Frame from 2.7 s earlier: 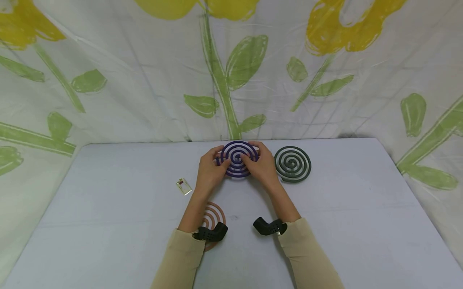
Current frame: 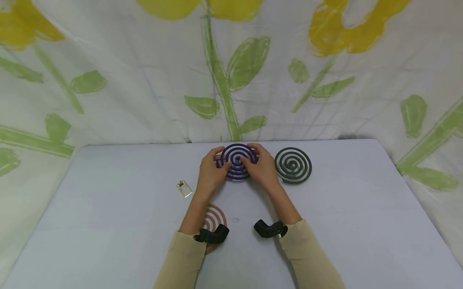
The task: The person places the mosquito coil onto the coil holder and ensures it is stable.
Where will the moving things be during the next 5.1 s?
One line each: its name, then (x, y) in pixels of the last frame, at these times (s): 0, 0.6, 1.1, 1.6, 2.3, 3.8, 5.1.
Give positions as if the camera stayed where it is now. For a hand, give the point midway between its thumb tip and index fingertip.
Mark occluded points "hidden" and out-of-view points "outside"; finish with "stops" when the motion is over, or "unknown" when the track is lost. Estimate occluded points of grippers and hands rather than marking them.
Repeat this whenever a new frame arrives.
left hand: (225, 156) (225, 156) (225, 156) (223, 155) (223, 155) (214, 173) (183, 228)
right hand: (242, 152) (242, 152) (243, 151) (243, 151) (242, 151) (234, 162) (211, 211)

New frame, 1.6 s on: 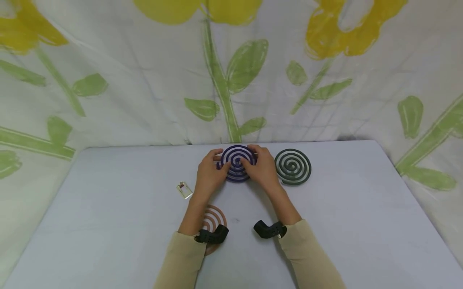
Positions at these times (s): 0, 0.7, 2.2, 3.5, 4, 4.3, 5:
left hand: (222, 156) (223, 156) (214, 175) (183, 229) (189, 237) (191, 237) (192, 235)
right hand: (242, 153) (242, 152) (233, 163) (212, 213) (216, 216) (215, 219) (215, 222)

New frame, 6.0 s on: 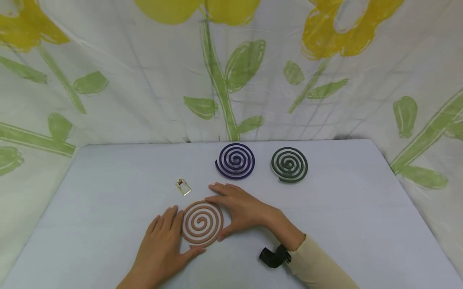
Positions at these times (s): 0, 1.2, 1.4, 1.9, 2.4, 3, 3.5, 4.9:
light brown mosquito coil: (202, 223) (201, 224) (201, 223) (201, 223) (201, 222) (201, 220) (199, 217) (185, 199)
left hand: (191, 229) (187, 230) (188, 230) (188, 229) (188, 229) (188, 228) (186, 223) (171, 206)

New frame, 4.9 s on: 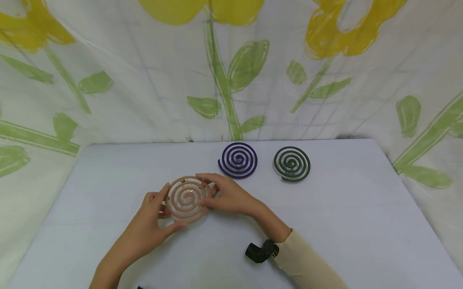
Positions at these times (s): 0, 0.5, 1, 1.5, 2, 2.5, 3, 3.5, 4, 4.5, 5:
light brown mosquito coil: (188, 198) (184, 189) (180, 177) (179, 175) (184, 177) (183, 180) stops
left hand: (175, 205) (171, 194) (164, 176) (163, 168) (169, 172) stops
right hand: (194, 190) (190, 180) (187, 169) (183, 163) (185, 162) (183, 166) stops

